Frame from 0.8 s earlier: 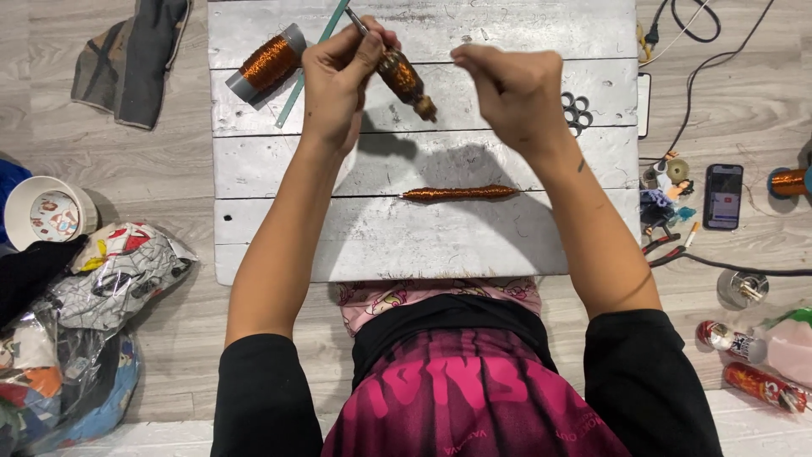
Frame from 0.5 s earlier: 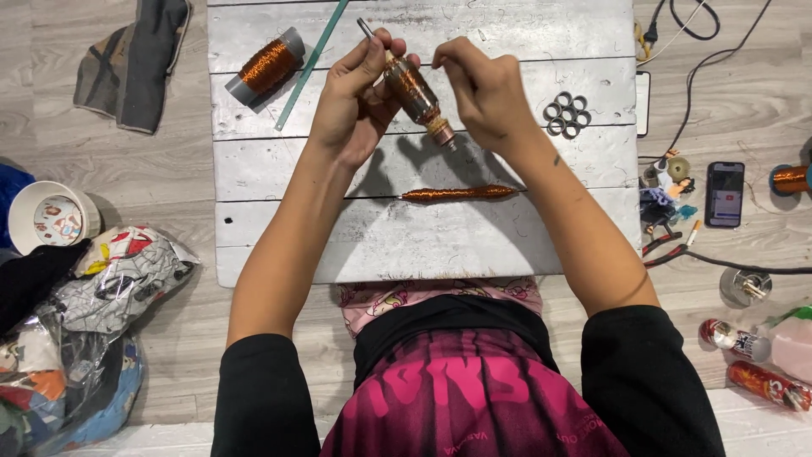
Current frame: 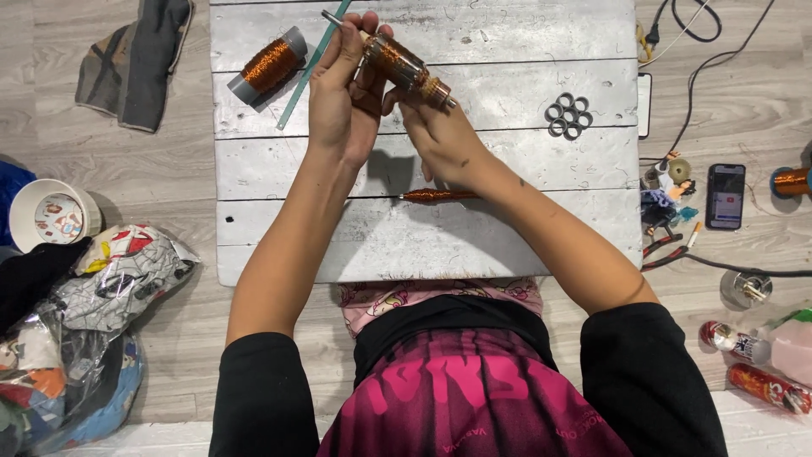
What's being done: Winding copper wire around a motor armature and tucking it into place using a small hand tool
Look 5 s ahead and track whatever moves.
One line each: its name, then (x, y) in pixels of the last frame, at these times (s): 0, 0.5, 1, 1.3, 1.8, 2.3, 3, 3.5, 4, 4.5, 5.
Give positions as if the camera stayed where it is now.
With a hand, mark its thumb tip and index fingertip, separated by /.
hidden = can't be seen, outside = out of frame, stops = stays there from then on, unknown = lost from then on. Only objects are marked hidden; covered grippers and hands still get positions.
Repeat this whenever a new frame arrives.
copper-wound motor armature: (395, 62) (376, 52) (397, 90) (415, 107) (417, 111) (402, 62) (403, 89) (406, 100) (399, 91) (386, 48) (392, 78)
slim stick wrapped in copper wire: (454, 194) (454, 194) (464, 182) (467, 178) (468, 180) (464, 184) (457, 189) (464, 179) (463, 174) (418, 187) (405, 174)
left hand: (343, 30)/(363, 19) (349, 33)/(353, 21) (390, 64)/(397, 57) (410, 80)/(417, 73) (398, 76)/(405, 70) (373, 48)/(376, 26) (403, 69)/(406, 61) (402, 75)/(406, 65) (374, 56)/(382, 44) (337, 34)/(346, 15) (393, 63)/(397, 56)
right hand: (407, 109)/(388, 109) (394, 140)/(384, 152) (450, 67)/(439, 85) (454, 58)/(445, 75) (416, 87)/(397, 87) (390, 125)/(385, 139) (429, 87)/(421, 103) (429, 80)/(424, 91) (422, 90)/(413, 98) (386, 130)/(376, 143) (413, 99)/(401, 112)

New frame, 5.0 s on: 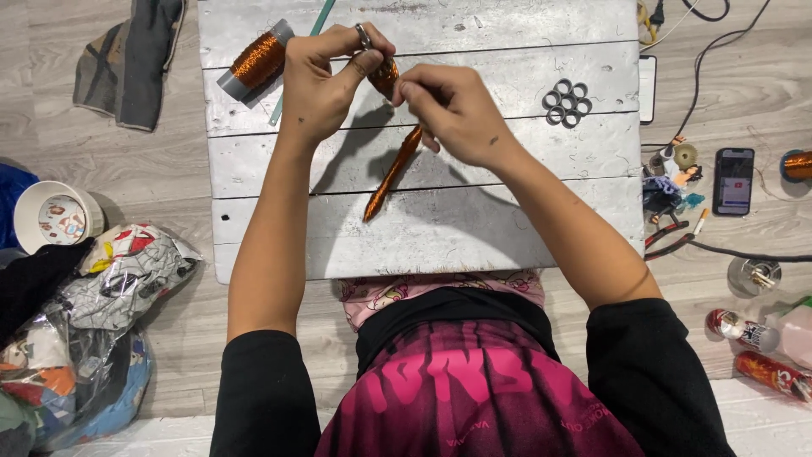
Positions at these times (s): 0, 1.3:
left hand: (383, 58)/(387, 50) (356, 41)/(359, 24)
right hand: (405, 94)/(394, 108) (391, 110)/(389, 119)

